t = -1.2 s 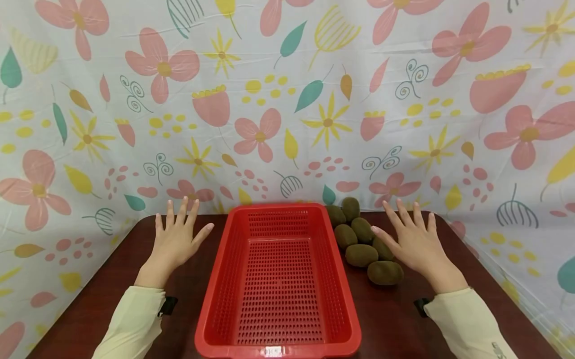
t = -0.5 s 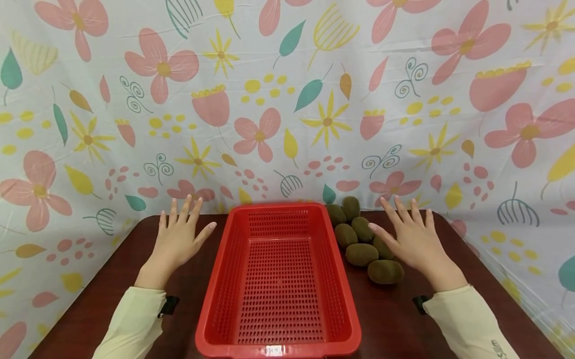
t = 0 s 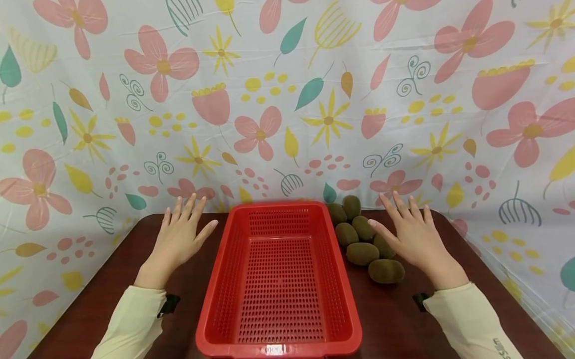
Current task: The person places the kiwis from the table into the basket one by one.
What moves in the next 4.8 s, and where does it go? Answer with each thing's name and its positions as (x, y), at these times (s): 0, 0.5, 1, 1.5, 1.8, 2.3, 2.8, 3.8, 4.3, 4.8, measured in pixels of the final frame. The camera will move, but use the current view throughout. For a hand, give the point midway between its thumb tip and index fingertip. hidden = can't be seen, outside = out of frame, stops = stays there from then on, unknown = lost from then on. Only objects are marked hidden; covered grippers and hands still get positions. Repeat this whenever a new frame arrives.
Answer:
right hand: (386, 209) (385, 208) (380, 209) (373, 213) (372, 215) (371, 219) (374, 222) (387, 244) (386, 263) (387, 271)

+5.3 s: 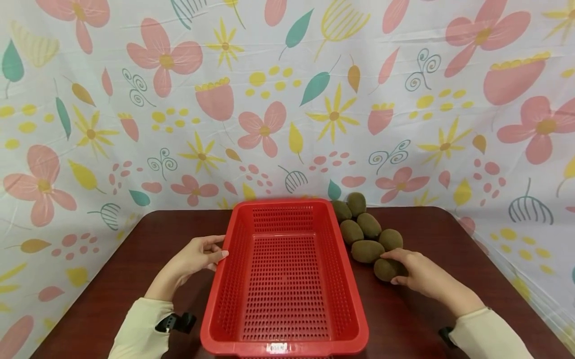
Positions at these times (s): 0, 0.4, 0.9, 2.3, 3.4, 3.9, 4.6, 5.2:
brown kiwi: (391, 269) (388, 268) (382, 255) (310, 204) (261, 213) (260, 230) (262, 244) (263, 242)
right hand: (395, 269) (393, 268) (388, 255) (314, 203) (266, 212) (269, 233) (270, 241) (273, 237)

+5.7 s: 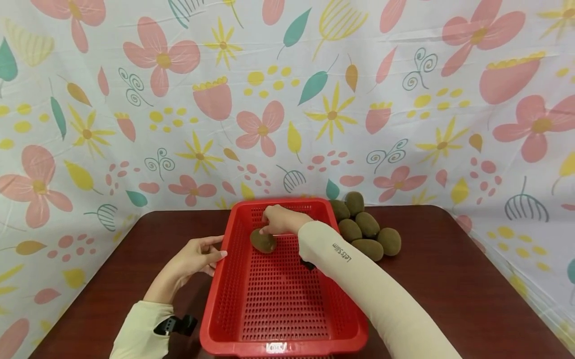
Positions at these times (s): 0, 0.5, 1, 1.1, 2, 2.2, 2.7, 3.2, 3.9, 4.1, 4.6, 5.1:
brown kiwi: (367, 250) (367, 250) (367, 250) (367, 250) (367, 250) (367, 250) (366, 251) (366, 251) (365, 240) (361, 233) (350, 214) (327, 207)
right hand: (271, 229) (279, 213) (310, 198) (319, 199) (366, 229) (367, 236) (369, 247) (372, 249) (372, 240) (371, 232) (358, 213) (335, 208)

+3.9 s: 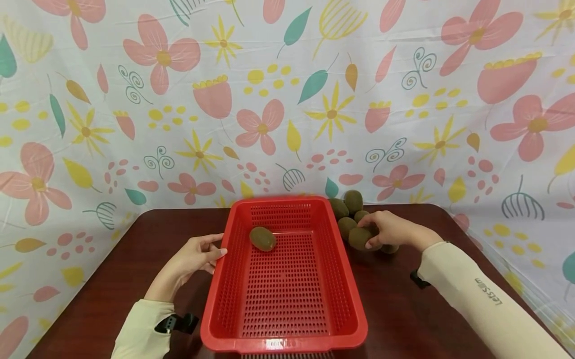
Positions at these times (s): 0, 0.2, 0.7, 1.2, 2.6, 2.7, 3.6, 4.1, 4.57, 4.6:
brown kiwi: (363, 238) (360, 231) (348, 212) (326, 206) (261, 262) (259, 268) (255, 306) stops
right hand: (371, 238) (369, 230) (356, 212) (334, 207) (266, 260) (264, 267) (264, 304) (258, 298) (262, 283) (262, 281)

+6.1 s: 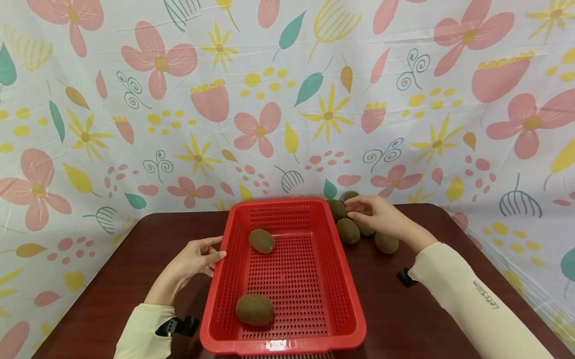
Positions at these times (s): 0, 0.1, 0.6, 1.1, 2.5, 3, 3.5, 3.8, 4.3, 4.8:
brown kiwi: (386, 241) (386, 241) (386, 241) (386, 241) (383, 237) (378, 229) (367, 219) (357, 213) (338, 207) (313, 205)
right hand: (355, 210) (366, 211) (394, 219) (395, 227) (397, 230) (391, 221) (382, 211) (371, 206) (349, 199) (322, 198)

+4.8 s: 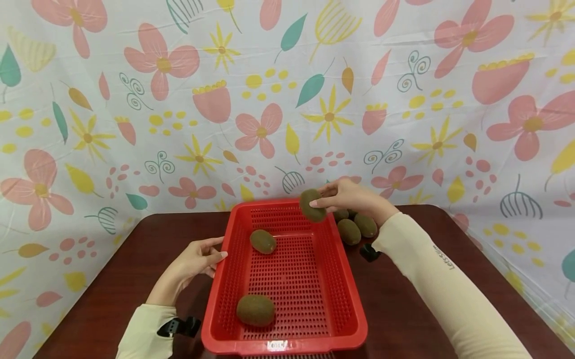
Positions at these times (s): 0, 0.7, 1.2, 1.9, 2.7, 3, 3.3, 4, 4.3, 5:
brown kiwi: (314, 205) (279, 213) (262, 225) (253, 248) (254, 266) (255, 268) (256, 267) stops
right hand: (323, 198) (288, 206) (271, 218) (259, 245) (265, 261) (264, 263) (264, 262) (268, 249) (276, 229) (329, 195)

